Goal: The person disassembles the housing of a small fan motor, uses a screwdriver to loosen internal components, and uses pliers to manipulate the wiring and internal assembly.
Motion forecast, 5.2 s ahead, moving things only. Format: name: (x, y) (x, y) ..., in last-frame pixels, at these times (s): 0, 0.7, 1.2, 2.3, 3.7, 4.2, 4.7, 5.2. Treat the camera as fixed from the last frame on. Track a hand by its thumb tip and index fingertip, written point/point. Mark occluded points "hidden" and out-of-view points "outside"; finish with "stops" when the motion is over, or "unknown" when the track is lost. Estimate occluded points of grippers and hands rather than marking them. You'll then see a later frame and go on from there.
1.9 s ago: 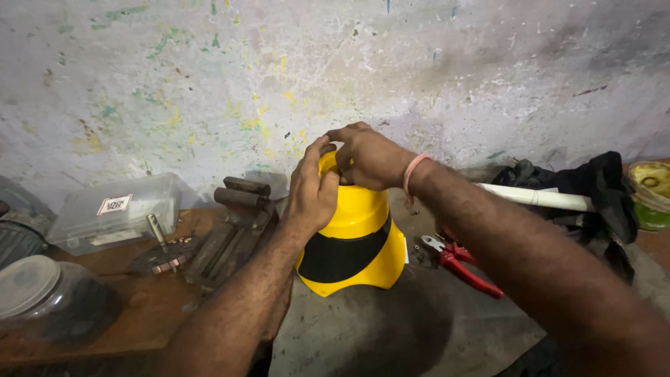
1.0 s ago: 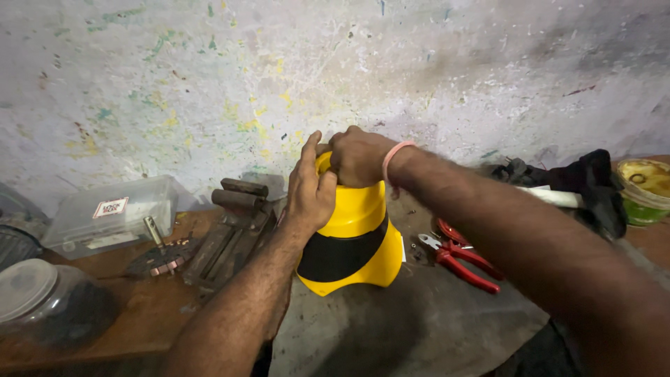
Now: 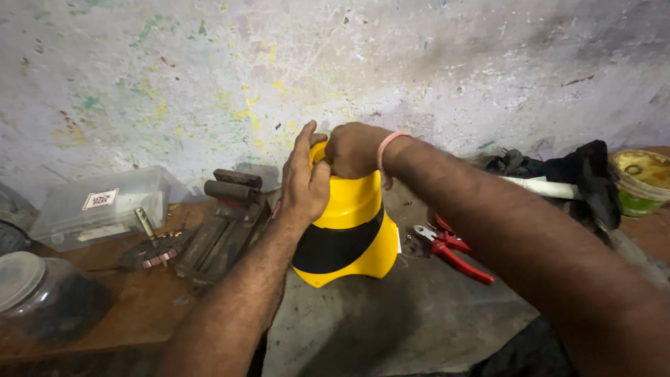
yellow and black motor housing: (344, 222) (345, 220) (344, 220) (351, 219) (346, 192) (348, 181) (351, 180) (354, 188)
left hand: (320, 164)/(311, 123) (322, 164)/(326, 139) (321, 161)/(328, 140) (352, 186)/(351, 164) (344, 134)/(337, 123) (343, 118)/(338, 108) (339, 116)/(333, 108) (346, 128)/(326, 109)
right hand: (325, 173)/(335, 168) (360, 208)/(378, 156) (332, 183)/(351, 134) (362, 276)/(355, 270) (358, 230)/(353, 212) (342, 214)/(351, 185) (335, 217)/(341, 182) (343, 221)/(343, 191)

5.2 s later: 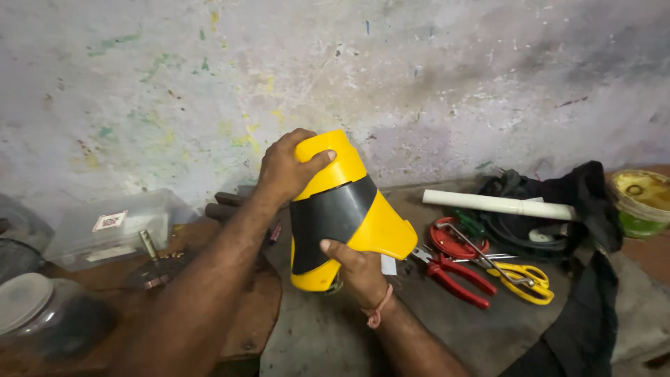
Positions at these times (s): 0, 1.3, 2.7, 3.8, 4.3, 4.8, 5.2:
yellow and black motor housing: (339, 212) (343, 244) (368, 207) (358, 213) (358, 214) (356, 211) (350, 214)
left hand: (332, 155)/(314, 137) (328, 172)/(332, 175) (312, 195)/(309, 182) (312, 192)/(306, 190) (313, 191)/(308, 183) (309, 190)/(306, 180) (308, 193)/(302, 185)
right hand: (326, 244)/(328, 215) (323, 187)/(322, 187) (324, 169)/(324, 176) (408, 264)/(408, 256) (400, 262)/(402, 259) (386, 243)/(390, 240) (369, 196)/(371, 192)

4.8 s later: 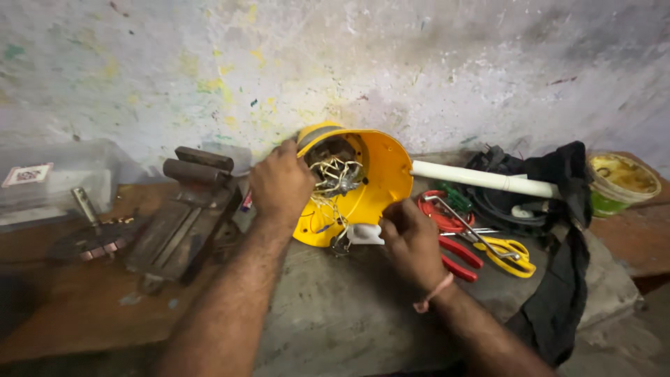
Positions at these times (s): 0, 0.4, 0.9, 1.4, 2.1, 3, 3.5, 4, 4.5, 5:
green-handled screwdriver: (456, 199) (456, 199) (456, 199) (456, 199) (456, 199) (456, 199) (456, 199) (456, 199) (449, 196) (443, 194)
left hand: (298, 158)/(293, 145) (295, 160)/(289, 151) (297, 162)/(289, 152) (299, 161)/(291, 147) (301, 161)/(292, 153) (301, 160)/(284, 143) (312, 160)/(283, 125) (332, 240)/(333, 229) (322, 249)/(324, 247) (326, 258)/(328, 250)
right hand: (383, 222)/(387, 219) (365, 169)/(367, 165) (357, 174)/(356, 164) (333, 180)/(352, 145) (341, 179)/(350, 156) (348, 190)/(351, 183) (346, 190)/(351, 186) (342, 250)/(342, 234) (450, 199)/(459, 194) (455, 199)/(456, 193)

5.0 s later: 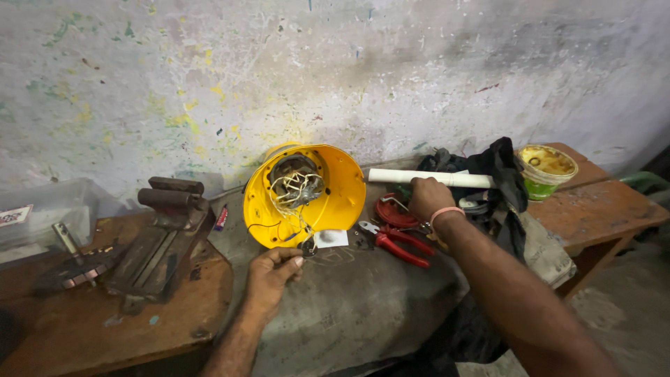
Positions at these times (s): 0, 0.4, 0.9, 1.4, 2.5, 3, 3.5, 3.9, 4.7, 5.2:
green-handled screwdriver: (404, 194) (459, 186) (347, 264) (346, 264) (338, 276) (321, 314) (373, 260) (328, 282) (323, 284) (341, 260)
metal screwdriver shaft: hidden hidden (313, 239) (311, 240) (310, 268) (253, 267) (189, 266) (258, 277) (284, 285) (310, 258)
left hand: (299, 262)/(301, 255) (291, 254)/(296, 249) (276, 230)/(281, 229) (276, 226)/(283, 226) (286, 287)/(284, 272) (301, 333)/(301, 318) (205, 273)/(210, 264) (265, 277)/(261, 270) (299, 289)/(298, 281) (293, 273)/(288, 261)
right hand: (414, 197)/(415, 192) (475, 191)/(477, 187) (353, 276)/(350, 258) (346, 274)/(351, 258) (345, 288)/(342, 271) (324, 328)/(318, 300) (363, 269)/(360, 246) (318, 292)/(317, 269) (319, 295)/(314, 269) (337, 269)/(336, 249)

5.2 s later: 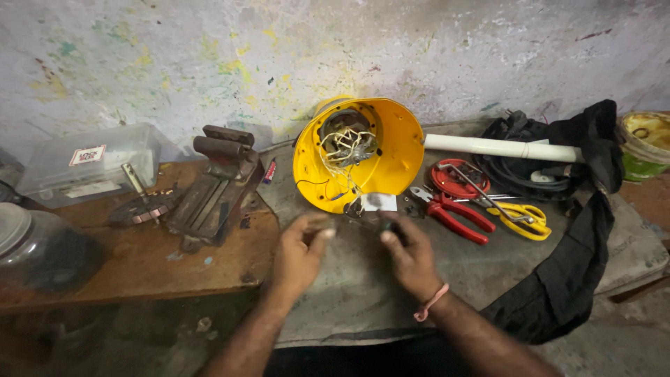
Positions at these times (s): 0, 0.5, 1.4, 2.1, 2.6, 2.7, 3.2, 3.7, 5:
green-handled screwdriver: (385, 226) (381, 223) (378, 234) (383, 234) (394, 221) (397, 221) (412, 204) (402, 162) (383, 141)
metal screwdriver shaft: (351, 220) (368, 194) (338, 216) (347, 222) (362, 196) (365, 195) (390, 169) (382, 139) hidden
left hand: (332, 234)/(328, 221) (336, 229)/(330, 225) (304, 206)/(311, 200) (316, 210)/(317, 205) (339, 176)/(344, 171) (342, 174)/(348, 165) (300, 188)/(283, 166) (312, 199)/(272, 168) (305, 195)/(279, 167)
right hand: (379, 234)/(380, 214) (378, 236)/(377, 211) (381, 244)/(379, 225) (382, 243)/(382, 229) (398, 235)/(397, 216) (401, 233)/(400, 215) (413, 217)/(417, 199) (401, 172)/(405, 158) (383, 151)/(383, 138)

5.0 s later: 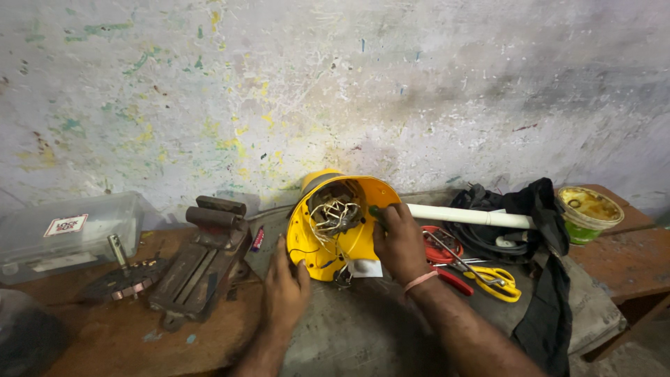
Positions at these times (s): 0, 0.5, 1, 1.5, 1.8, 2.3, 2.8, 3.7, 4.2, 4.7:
green-handled screwdriver: (377, 214) (370, 208) (372, 210) (370, 210) (369, 209) (370, 214) (365, 210) (355, 212) (366, 208) (371, 209)
right hand: (377, 223)/(377, 212) (366, 220)/(368, 204) (368, 222)/(373, 205) (366, 217)/(372, 210) (369, 224)/(374, 215) (368, 221)/(380, 209) (363, 204)/(377, 205) (365, 216)/(371, 208) (372, 217)/(374, 212) (377, 219)/(378, 206)

